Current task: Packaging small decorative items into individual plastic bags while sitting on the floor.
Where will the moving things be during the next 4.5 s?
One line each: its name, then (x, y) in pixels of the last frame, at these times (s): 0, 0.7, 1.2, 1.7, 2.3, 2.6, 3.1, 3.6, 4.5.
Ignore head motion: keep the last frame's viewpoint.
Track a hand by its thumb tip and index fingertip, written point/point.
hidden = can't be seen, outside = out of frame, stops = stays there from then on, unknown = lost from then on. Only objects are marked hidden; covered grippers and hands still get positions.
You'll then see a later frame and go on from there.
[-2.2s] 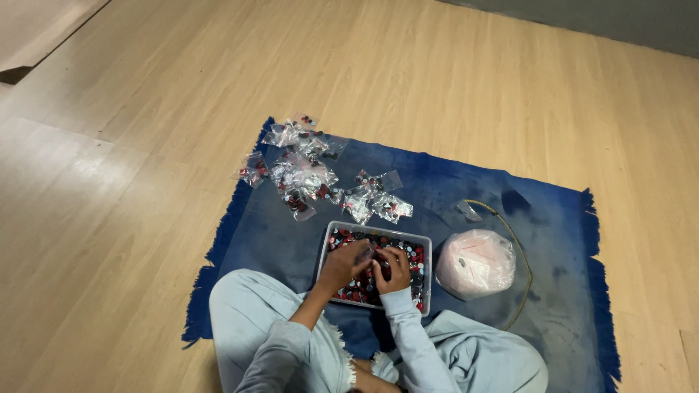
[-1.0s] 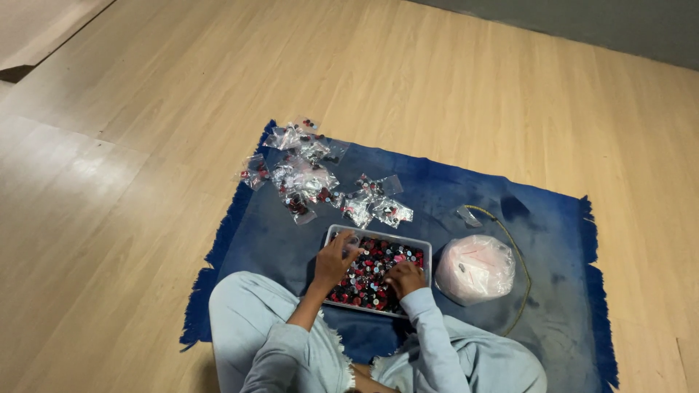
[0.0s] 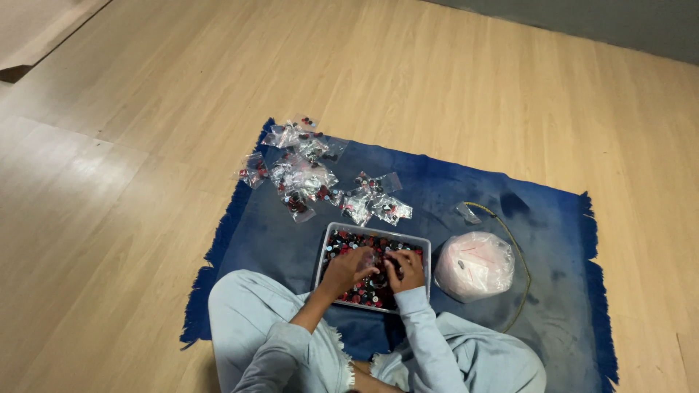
small clear plastic bag: (369, 261) (360, 251) (367, 259) (353, 248) (354, 247) (357, 250) (370, 265) (357, 249) (359, 251)
left hand: (375, 271)/(368, 248) (370, 260)/(360, 239) (375, 270)/(367, 249) (366, 254)/(354, 235) (365, 255)/(355, 237) (368, 258)/(357, 239) (374, 276)/(372, 255) (369, 258)/(357, 237) (369, 260)/(360, 241)
right hand: (387, 263)/(389, 254) (375, 276)/(371, 267) (390, 263)/(389, 256) (363, 289)/(365, 277) (387, 277)/(388, 271) (391, 264)/(392, 256) (376, 267)/(380, 262) (376, 268)/(387, 247) (385, 272)/(387, 266)

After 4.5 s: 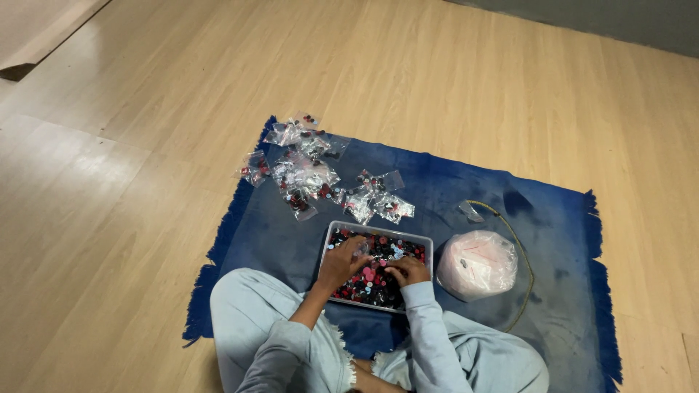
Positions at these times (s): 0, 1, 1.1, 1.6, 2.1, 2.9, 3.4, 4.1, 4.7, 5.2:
small clear plastic bag: (362, 249) (362, 251) (363, 252) (362, 250) (362, 250) (367, 256) (370, 261) (351, 242) (359, 250) (372, 265)
left hand: (371, 258)/(362, 239) (374, 261)/(365, 239) (374, 261)/(365, 240) (371, 258)/(363, 238) (373, 260)/(363, 239) (375, 265)/(368, 244) (374, 270)/(374, 249) (364, 248)/(351, 229) (371, 258)/(360, 238) (377, 276)/(375, 255)
right hand: (387, 270)/(390, 264) (393, 289)/(421, 266) (383, 289)/(412, 266) (377, 263)/(376, 257) (377, 284)/(377, 274) (388, 267)/(392, 256) (380, 262)/(383, 253) (372, 295)/(364, 284) (388, 275)/(388, 267) (383, 263)/(384, 257)

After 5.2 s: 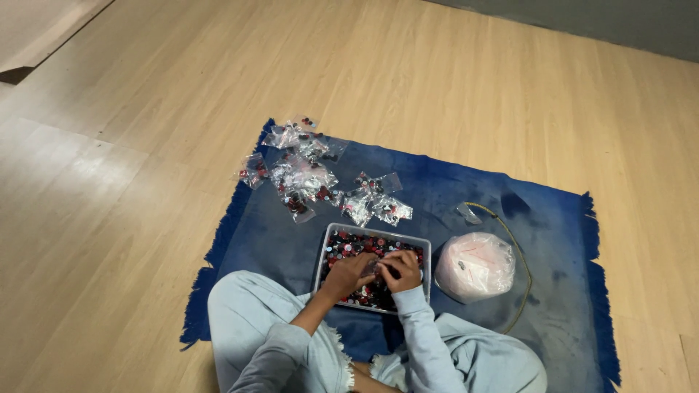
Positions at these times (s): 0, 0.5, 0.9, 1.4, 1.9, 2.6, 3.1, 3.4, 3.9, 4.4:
small clear plastic bag: (370, 267) (362, 256) (356, 250) (354, 249) (357, 253) (364, 257) (347, 243) (348, 244) (354, 251) (367, 264)
left hand: (376, 279)/(374, 257) (373, 265)/(364, 242) (368, 258)/(356, 237) (367, 256)/(355, 236) (368, 260)/(359, 240) (371, 265)/(364, 243) (359, 248)/(346, 230) (360, 249)/(348, 231) (367, 257)/(356, 239) (373, 272)/(371, 249)
right hand: (381, 265)/(382, 259) (395, 258)/(398, 245) (366, 270)/(367, 256) (372, 291)/(369, 287) (388, 279)/(389, 278) (379, 262)/(379, 257) (338, 300)/(332, 280) (365, 301)/(363, 293) (389, 271)/(385, 264) (377, 267)/(380, 259)

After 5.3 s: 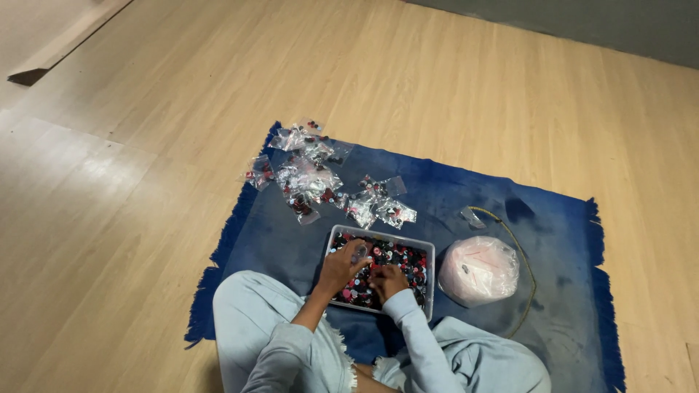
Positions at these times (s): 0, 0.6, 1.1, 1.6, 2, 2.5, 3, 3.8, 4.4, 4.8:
small clear plastic bag: (358, 253) (368, 261) (358, 252) (362, 255) (362, 255) (371, 264) (355, 248) (354, 247) (363, 257) (373, 266)
left hand: (371, 260)/(360, 241) (377, 272)/(370, 250) (371, 259)/(360, 239) (372, 262)/(364, 242) (372, 263)/(364, 243) (377, 276)/(373, 252) (367, 253)/(356, 236) (365, 254)/(355, 235) (374, 266)/(367, 243) (379, 279)/(374, 256)
right hand: (373, 286)/(370, 282) (388, 271)/(394, 262) (370, 305)/(392, 275) (390, 258)/(392, 252) (383, 271)/(388, 266) (382, 267)/(383, 260) (396, 278)/(402, 266) (385, 291)/(385, 284) (387, 277)/(394, 272) (386, 261)/(386, 256)

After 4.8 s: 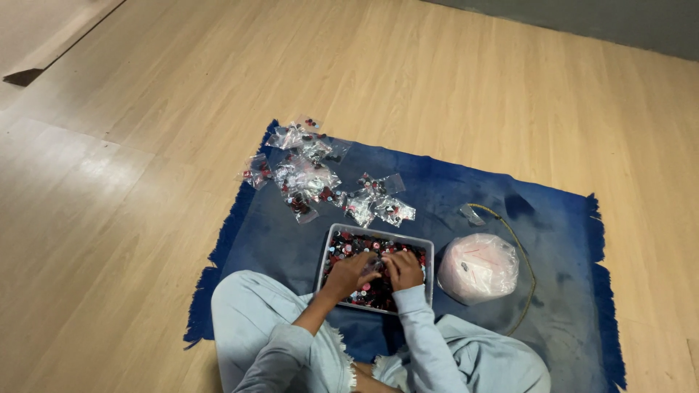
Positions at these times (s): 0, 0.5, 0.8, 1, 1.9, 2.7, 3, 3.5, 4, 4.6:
small clear plastic bag: (372, 264) (357, 251) (350, 246) (350, 246) (370, 260) (353, 247) (357, 250) (370, 264) (357, 249) (359, 252)
left hand: (379, 277)/(373, 255) (369, 257)/(359, 238) (363, 248)/(352, 232) (363, 249)/(351, 232) (378, 271)/(370, 249) (367, 253)/(354, 234) (369, 257)/(358, 237) (378, 274)/(374, 253) (369, 255)/(359, 237) (370, 259)/(361, 240)
right hand: (385, 260)/(385, 255) (381, 256)/(385, 246) (340, 286)/(341, 265) (345, 298)/(341, 284) (386, 259)/(387, 256) (366, 282)/(367, 279) (379, 273)/(383, 270) (382, 263)/(383, 256) (380, 278)/(384, 266) (387, 270)/(393, 268)

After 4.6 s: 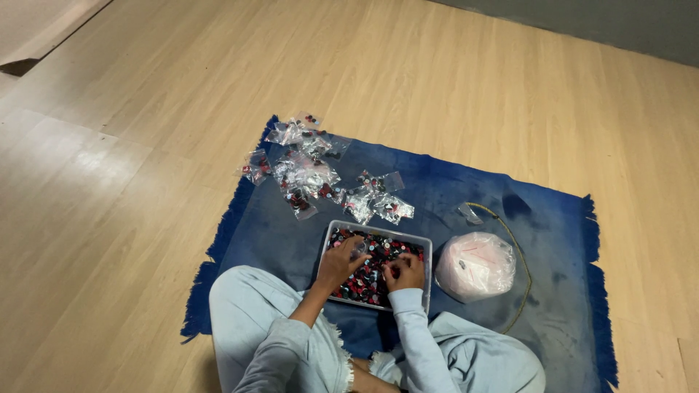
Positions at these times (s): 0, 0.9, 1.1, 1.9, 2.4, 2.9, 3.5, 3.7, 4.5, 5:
left hand: (369, 257)/(360, 238) (362, 247)/(349, 228) (366, 254)/(356, 236) (369, 259)/(360, 239) (373, 267)/(367, 246) (363, 250)/(354, 233) (367, 254)/(357, 236) (374, 265)/(366, 244) (370, 258)/(359, 238) (369, 258)/(357, 237)
right hand: (386, 268)/(391, 266) (381, 284)/(375, 274) (396, 267)/(392, 262) (396, 261)/(397, 257) (383, 261)/(384, 254) (369, 275)/(371, 267) (386, 265)/(385, 263) (398, 256)/(394, 243) (382, 265)/(393, 244) (367, 293)/(363, 284)

